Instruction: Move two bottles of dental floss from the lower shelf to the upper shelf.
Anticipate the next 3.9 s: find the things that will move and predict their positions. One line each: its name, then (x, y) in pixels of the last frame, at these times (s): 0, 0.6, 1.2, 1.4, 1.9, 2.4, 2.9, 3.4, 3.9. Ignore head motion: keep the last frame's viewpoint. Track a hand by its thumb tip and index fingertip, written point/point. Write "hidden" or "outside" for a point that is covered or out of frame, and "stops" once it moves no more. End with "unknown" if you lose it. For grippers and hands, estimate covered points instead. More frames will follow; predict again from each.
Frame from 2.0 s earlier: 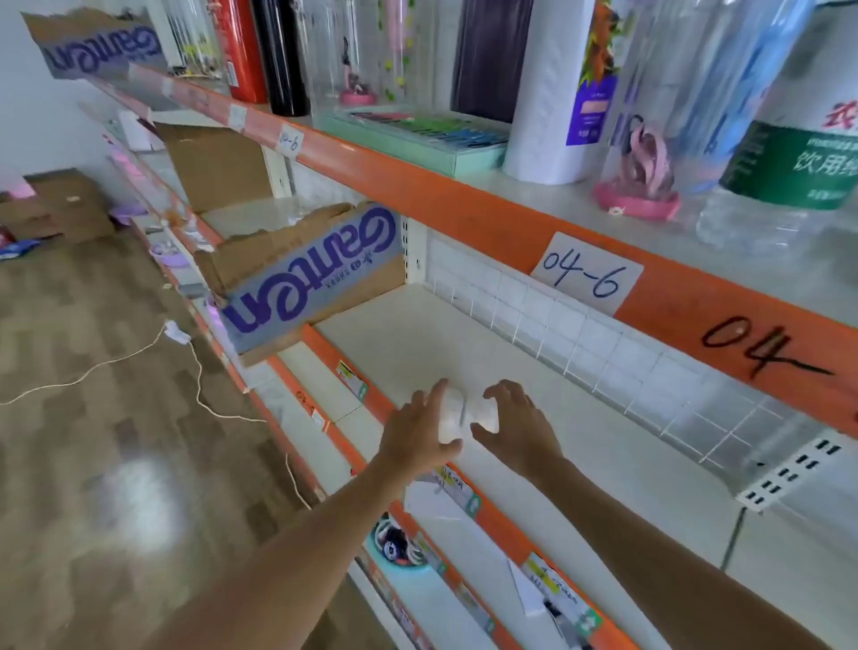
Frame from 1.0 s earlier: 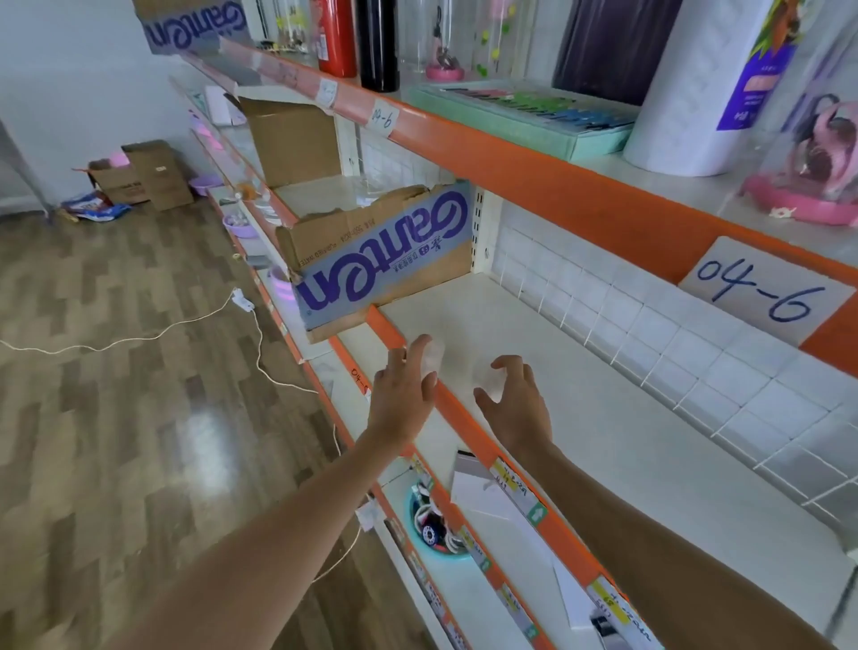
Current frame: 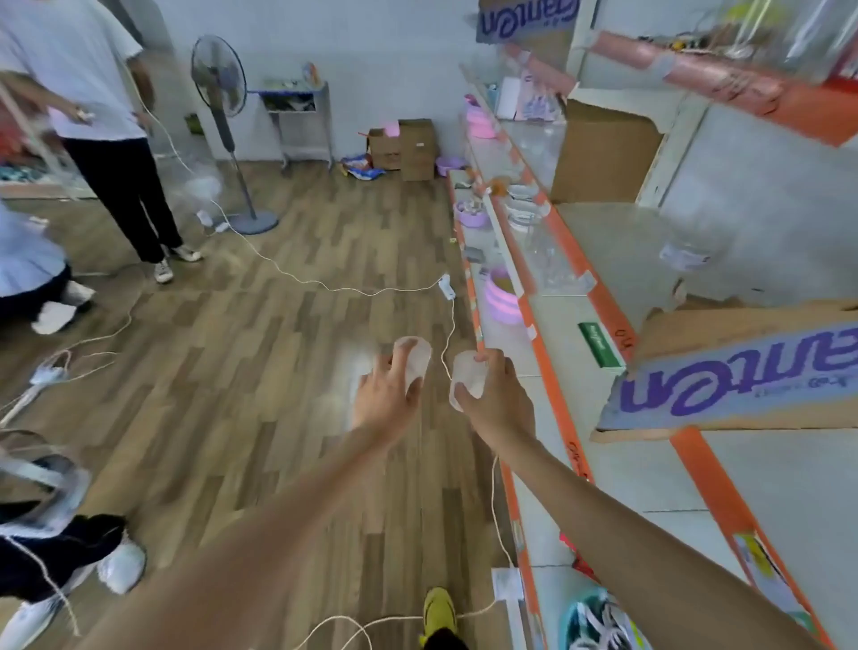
clear dental floss bottle: (414, 359) (380, 233) (363, 163) (370, 151) (393, 118) (420, 93) (465, 52) (518, 20) (560, 22)
clear dental floss bottle: (468, 375) (422, 247) (396, 178) (399, 162) (420, 125) (441, 100) (477, 55) (540, 14) (582, 33)
left hand: (415, 376)/(411, 340) (380, 244)/(375, 220) (363, 170)/(360, 154) (370, 157)/(369, 142) (394, 124)/(393, 110) (421, 96)/(421, 85) (463, 57)/(464, 42) (515, 26)/(520, 10) (557, 26)/(564, 11)
right hand: (459, 383)/(478, 358) (417, 249)/(428, 236) (390, 178)/(401, 169) (393, 161)/(404, 154) (415, 123)/(424, 117) (436, 99)/(444, 94) (470, 55)/(481, 50) (532, 14)/(546, 6) (573, 32)/(589, 24)

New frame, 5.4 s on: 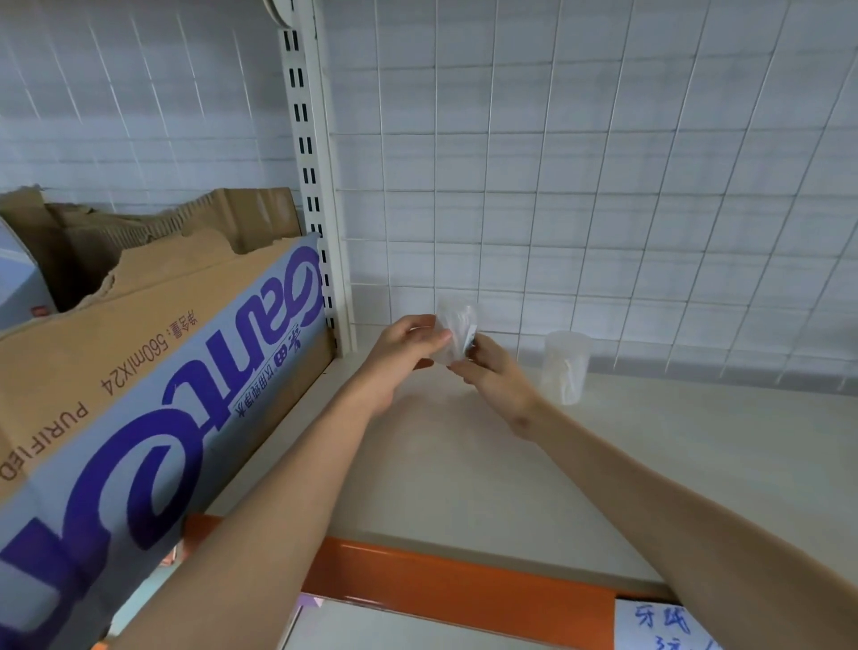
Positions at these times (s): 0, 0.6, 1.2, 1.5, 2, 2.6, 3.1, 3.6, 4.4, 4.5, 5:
clear dental floss bottle: (456, 330) (454, 331) (442, 336) (406, 337) (373, 339) stops
clear dental floss bottle: (564, 367) (564, 367) (564, 367) (564, 367) (564, 367) (564, 367) (564, 367) (564, 367) (561, 366) (554, 363) (515, 355)
left hand: (447, 333)/(440, 324) (448, 332)/(431, 323) (455, 351)/(439, 333) (416, 351)/(393, 337) (380, 350)/(358, 339) (373, 347)/(359, 344) (370, 347)/(356, 346) (401, 331)/(387, 329) (493, 385)/(494, 387) (498, 384)/(496, 384) (512, 369)/(493, 369)
right hand: (452, 365)/(450, 348) (444, 365)/(447, 350) (455, 374)/(464, 350) (461, 352)/(459, 328) (450, 395)/(450, 364) (448, 397)/(446, 369) (448, 399)/(446, 370) (458, 355)/(448, 335) (556, 407)/(562, 366) (544, 401)/(558, 363) (504, 390)/(519, 356)

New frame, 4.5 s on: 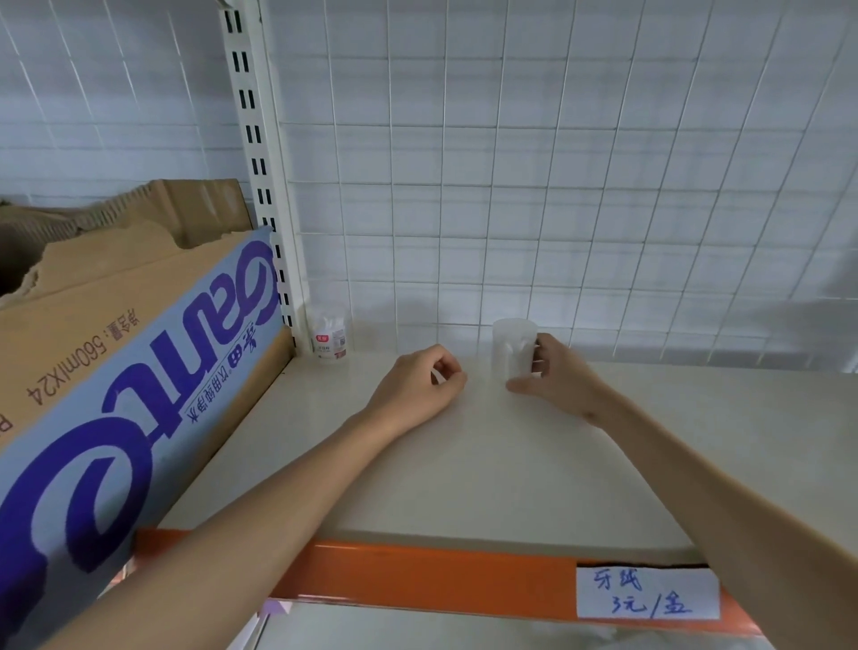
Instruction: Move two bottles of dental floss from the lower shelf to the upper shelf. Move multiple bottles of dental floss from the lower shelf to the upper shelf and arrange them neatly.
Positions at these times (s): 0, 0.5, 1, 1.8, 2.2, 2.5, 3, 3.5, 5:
clear dental floss bottle: (513, 351) (476, 345) (468, 342) (473, 349) (463, 356) (412, 341) (370, 334) stops
left hand: (461, 374)/(459, 375) (474, 359)/(456, 360) (470, 361)/(468, 348) (459, 363)/(464, 346) (423, 382)/(419, 369) (376, 399)/(361, 383) (371, 395)/(358, 384) (370, 395)/(355, 384) (485, 460)/(466, 423)
right hand: (505, 388)/(517, 351) (467, 380)/(480, 346) (471, 380)/(472, 348) (476, 392)/(467, 362) (466, 402)/(466, 369) (411, 380)/(421, 351) (365, 362)/(383, 336) (360, 359)/(384, 336) (526, 422)/(536, 383)

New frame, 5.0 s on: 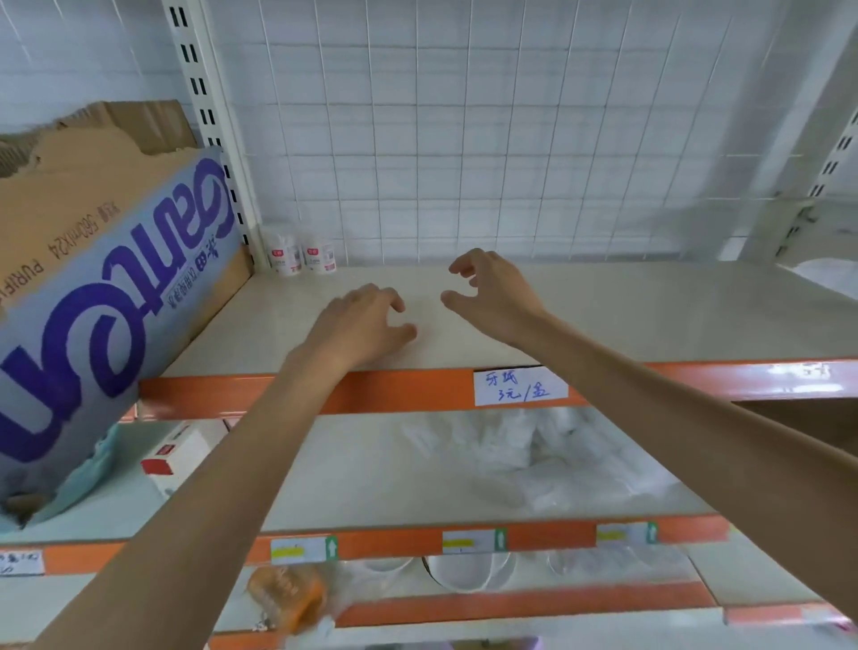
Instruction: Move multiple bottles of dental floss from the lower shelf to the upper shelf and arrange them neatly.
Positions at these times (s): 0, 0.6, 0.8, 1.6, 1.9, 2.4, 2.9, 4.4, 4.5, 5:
clear dental floss bottle: hidden hidden hidden (507, 391) (507, 391) (508, 391) (507, 382) (429, 460) (421, 456) (384, 340)
clear dental floss bottle: hidden hidden hidden hidden hidden (560, 368) (558, 363) (500, 467) (498, 471) (502, 351)
left hand: (415, 321)/(401, 301) (470, 372)/(446, 341) (486, 393)/(466, 358) (515, 472)/(494, 450) (534, 420)/(506, 402) (535, 389)/(516, 369) (515, 386)/(495, 381) (450, 498)/(425, 427) (452, 495)/(425, 420) (406, 369)/(394, 306)
right hand: (444, 290)/(453, 264) (505, 327)/(502, 308) (526, 345)/(527, 329) (574, 445)/(580, 426) (579, 406)/(588, 383) (578, 384)/(550, 338) (563, 371)/(553, 338) (483, 497)/(506, 447) (480, 502)/(502, 449) (471, 367)/(490, 303)

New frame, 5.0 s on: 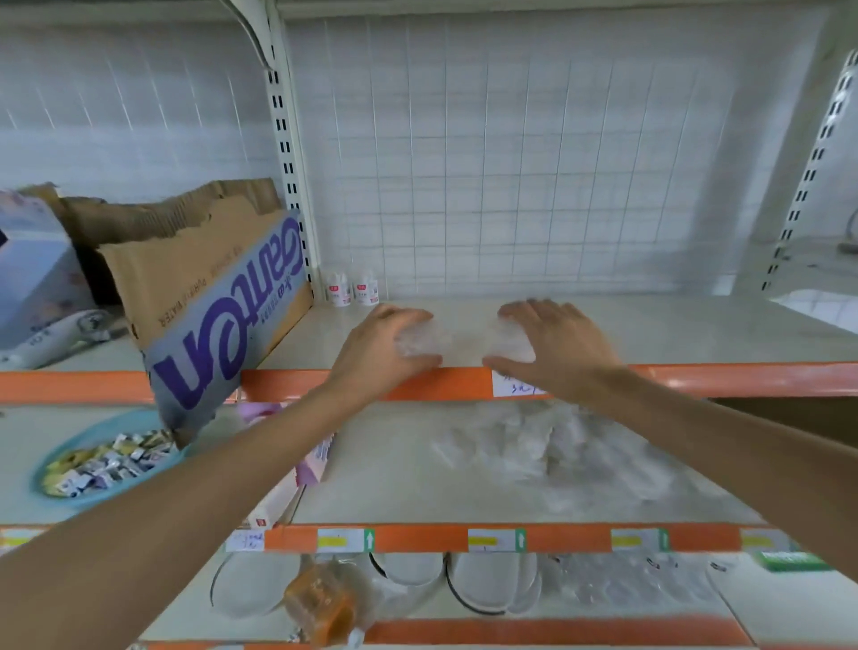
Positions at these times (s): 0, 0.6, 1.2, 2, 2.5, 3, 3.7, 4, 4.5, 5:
clear dental floss bottle: (422, 340) (430, 307) (419, 297) (409, 277) (412, 267) (404, 267) (408, 272) (399, 275) (391, 269) (390, 268)
clear dental floss bottle: (509, 342) (480, 307) (464, 295) (472, 291) stops
left hand: (438, 360)/(430, 315) (439, 324)/(428, 291) (429, 322)/(414, 296) (421, 306)/(388, 263) (408, 272)/(403, 279) (396, 270)/(399, 275) (394, 280)/(400, 285) (362, 312)/(357, 313) stops
right hand: (487, 356)/(501, 312) (463, 319)/(475, 288) (450, 303)/(462, 279) (425, 279)/(423, 280) (411, 291)/(419, 280) (412, 301)/(422, 286) (405, 310)/(414, 295) (397, 312)/(411, 297) (391, 302)/(405, 290) (391, 302)/(410, 281)

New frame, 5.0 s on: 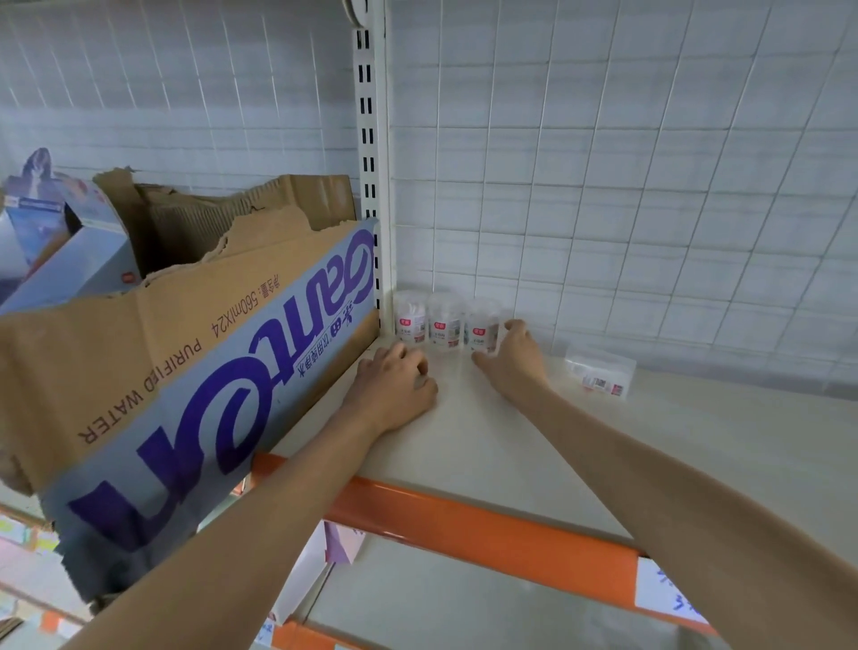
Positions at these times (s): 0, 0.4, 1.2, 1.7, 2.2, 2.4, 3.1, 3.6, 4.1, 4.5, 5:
clear dental floss bottle: (599, 374) (566, 376) (499, 379) (473, 360) (459, 358) (461, 353) (468, 357) (467, 355) (455, 360) (397, 339) (393, 329)
left hand: (433, 373)/(425, 369) (431, 377)/(423, 373) (446, 382)/(445, 390) (453, 357)/(457, 356) (441, 360)/(443, 350) (457, 376)/(450, 356) (439, 366)/(447, 346) (440, 373)/(444, 363) (410, 409)/(396, 387) stops
right hand: (476, 354)/(506, 327) (573, 354)/(591, 327) (486, 382)/(512, 362) (454, 384)/(497, 355) (465, 389)/(483, 351) (453, 390)/(467, 364) (468, 388)/(474, 356) (461, 391)/(484, 363) (450, 389)/(475, 367) (392, 367)/(421, 346) (386, 356)/(418, 344)

